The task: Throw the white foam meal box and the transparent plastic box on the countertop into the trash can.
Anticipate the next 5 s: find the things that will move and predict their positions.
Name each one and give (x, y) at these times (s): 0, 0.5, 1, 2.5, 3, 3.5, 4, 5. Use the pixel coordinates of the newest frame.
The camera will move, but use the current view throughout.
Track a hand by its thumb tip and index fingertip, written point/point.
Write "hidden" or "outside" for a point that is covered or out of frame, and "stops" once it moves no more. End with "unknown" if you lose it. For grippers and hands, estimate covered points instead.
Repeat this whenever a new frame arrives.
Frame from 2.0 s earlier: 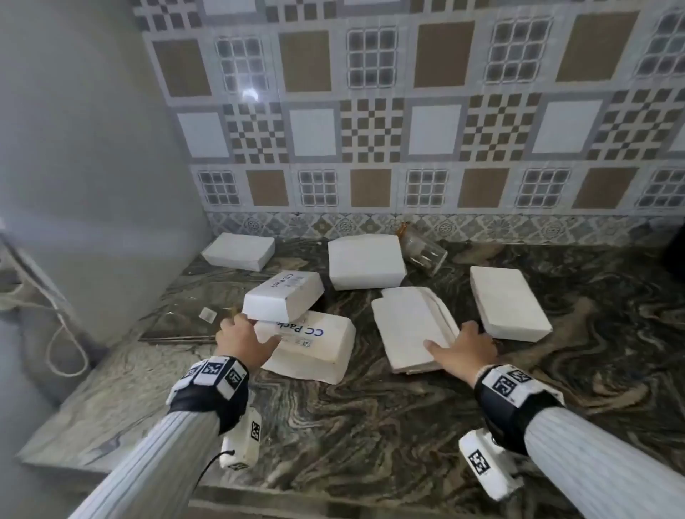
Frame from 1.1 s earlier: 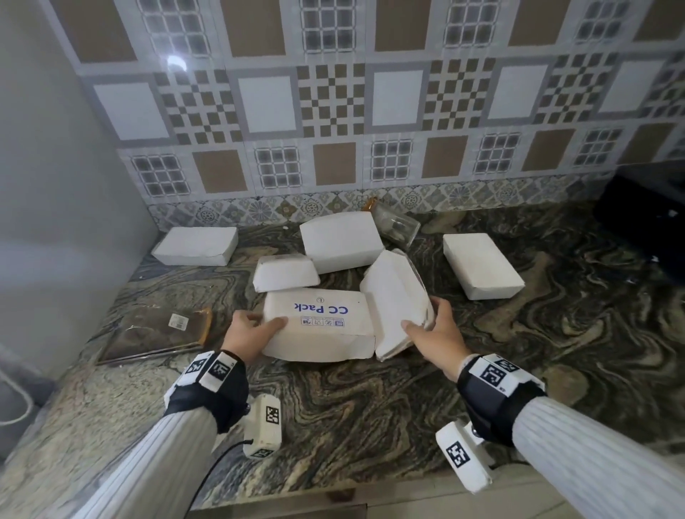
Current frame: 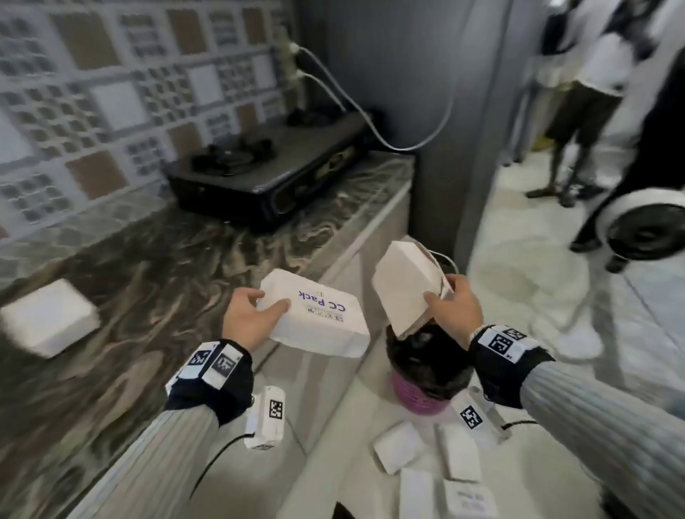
large white CC Pack meal box: (316, 312) (393, 308) (426, 332) stops
white meal box with loose lid: (409, 285) (470, 335) (413, 360) stops
small white CC Pack meal box: outside outside outside outside outside outside outside (467, 312)
flat transparent plastic box: outside outside outside outside outside outside outside (387, 279)
left hand: (286, 301)/(265, 295) (385, 279)/(369, 270) (401, 278)/(389, 273) outside outside outside outside (390, 274)/(376, 262)
right hand: (428, 295)/(443, 282) (475, 305)/(496, 304) (455, 294)/(479, 297) outside outside outside outside (449, 290)/(481, 282)

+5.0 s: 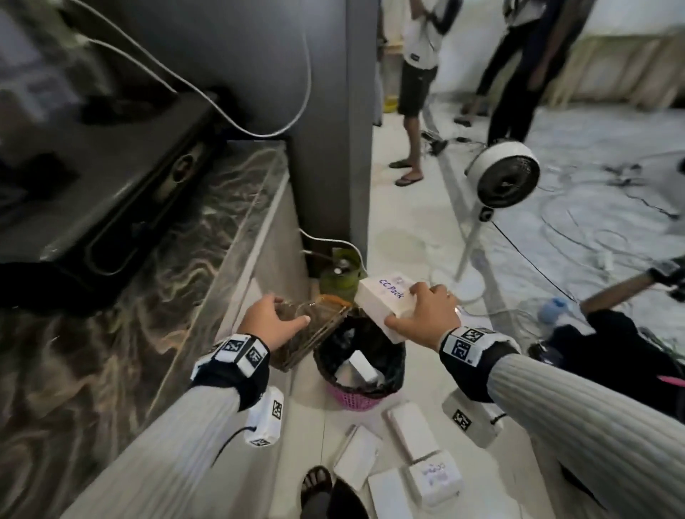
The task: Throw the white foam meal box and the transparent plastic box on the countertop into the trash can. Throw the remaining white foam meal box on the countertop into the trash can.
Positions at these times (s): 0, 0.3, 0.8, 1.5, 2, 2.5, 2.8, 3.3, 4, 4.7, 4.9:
small white CC Pack meal box: (387, 303) (397, 326) (354, 350) stops
flat transparent plastic box: (308, 326) (326, 301) (334, 331) hidden hidden hidden hidden hidden hidden hidden hidden
left hand: (309, 319)/(285, 304) (327, 292)/(310, 286) (324, 298)/(309, 293) (206, 421)/(172, 407) unknown
right hand: (387, 318)/(414, 293) (370, 303)/(399, 293) (373, 310)/(388, 303) (303, 388)/(307, 358) outside unknown

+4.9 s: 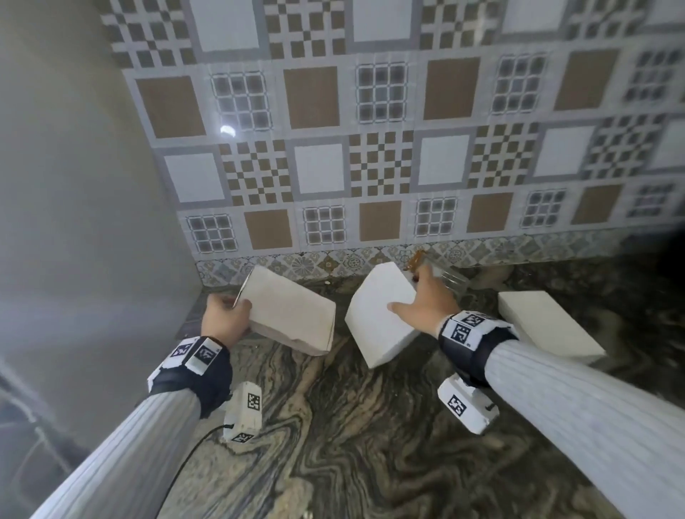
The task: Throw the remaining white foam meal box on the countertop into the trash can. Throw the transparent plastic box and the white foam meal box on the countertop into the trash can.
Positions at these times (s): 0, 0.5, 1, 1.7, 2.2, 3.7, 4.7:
plain white foam meal box: (287, 310) (507, 336) outside outside outside hidden hidden
wide white foam meal box: (382, 314) (627, 373) outside outside outside stops
left hand: (246, 302)/(236, 301) (480, 311)/(463, 309) outside outside outside (580, 417)/(513, 385) (475, 270)/(435, 260)
right hand: (390, 304)/(414, 275) outside unknown

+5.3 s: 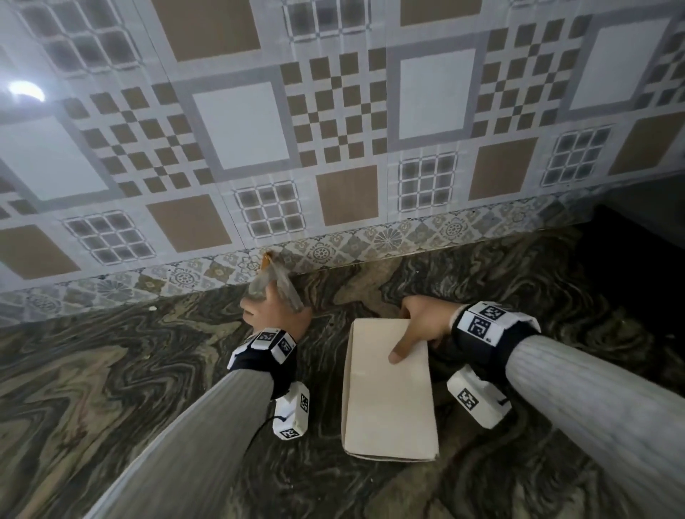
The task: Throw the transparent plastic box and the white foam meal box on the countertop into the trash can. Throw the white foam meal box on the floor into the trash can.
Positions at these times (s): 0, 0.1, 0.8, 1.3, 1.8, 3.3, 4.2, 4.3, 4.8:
long white foam meal box: (390, 388) (387, 388) (371, 408) outside hidden outside stops
small clear plastic box with orange label: (275, 286) (273, 286) (272, 349) (494, 498) outside outside stops
left hand: (311, 311)/(275, 284) (304, 312)/(272, 288) (248, 401)/(229, 362) outside unknown
right hand: (391, 361)/(402, 327) (388, 357)/(402, 323) (363, 426)/(401, 402) outside unknown

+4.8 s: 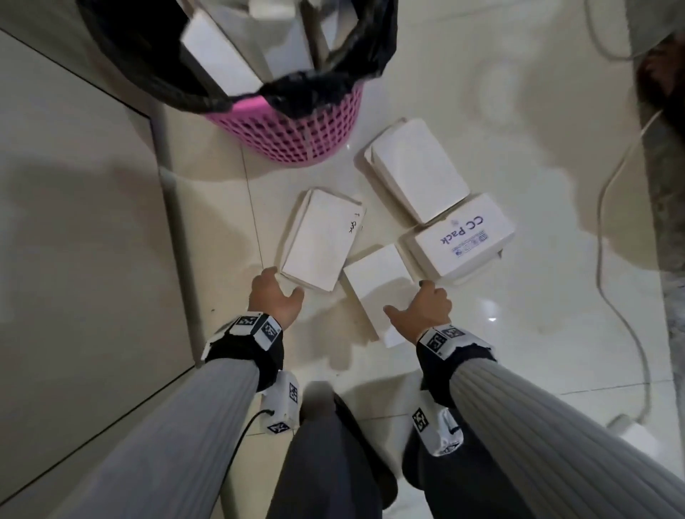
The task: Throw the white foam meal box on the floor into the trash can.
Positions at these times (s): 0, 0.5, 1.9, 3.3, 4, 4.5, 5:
white meal box with black handwriting: (322, 239) (321, 238) outside hidden hidden hidden hidden
plain white foam meal box: (382, 291) (382, 292) outside outside stops
white meal box with faint red marks: (417, 169) (417, 169) (417, 169) (417, 169) (420, 170) (418, 188) (401, 203)
white CC Pack meal box: (461, 238) (461, 238) (461, 238) (461, 238) (463, 231) (440, 262) (441, 268)
left hand: (299, 287)/(274, 269) (296, 274)/(287, 267) outside (379, 182)/(368, 177) (383, 188)/(382, 191) (378, 209)/(379, 211) (364, 220)/(361, 222)
right hand: (386, 308)/(422, 288) (377, 304)/(422, 290) outside (479, 225)/(502, 218) (460, 228)/(500, 216) (444, 257)/(477, 227) (440, 267)/(478, 246)

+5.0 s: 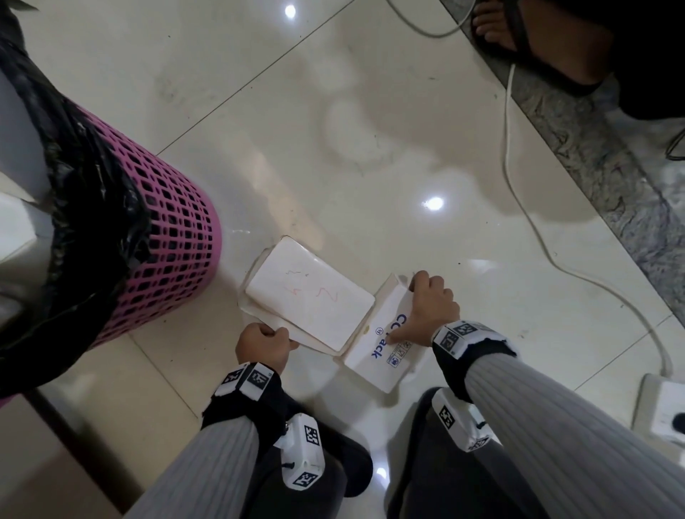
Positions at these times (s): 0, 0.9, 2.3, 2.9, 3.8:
white meal box with faint red marks: (307, 295) (275, 345) hidden hidden hidden
white CC Pack meal box: (387, 336) (454, 382) outside outside outside
left hand: (279, 331)/(278, 334) (241, 397)/(244, 399) unknown
right hand: (385, 341)/(413, 291) (444, 360)/(494, 303) outside unknown

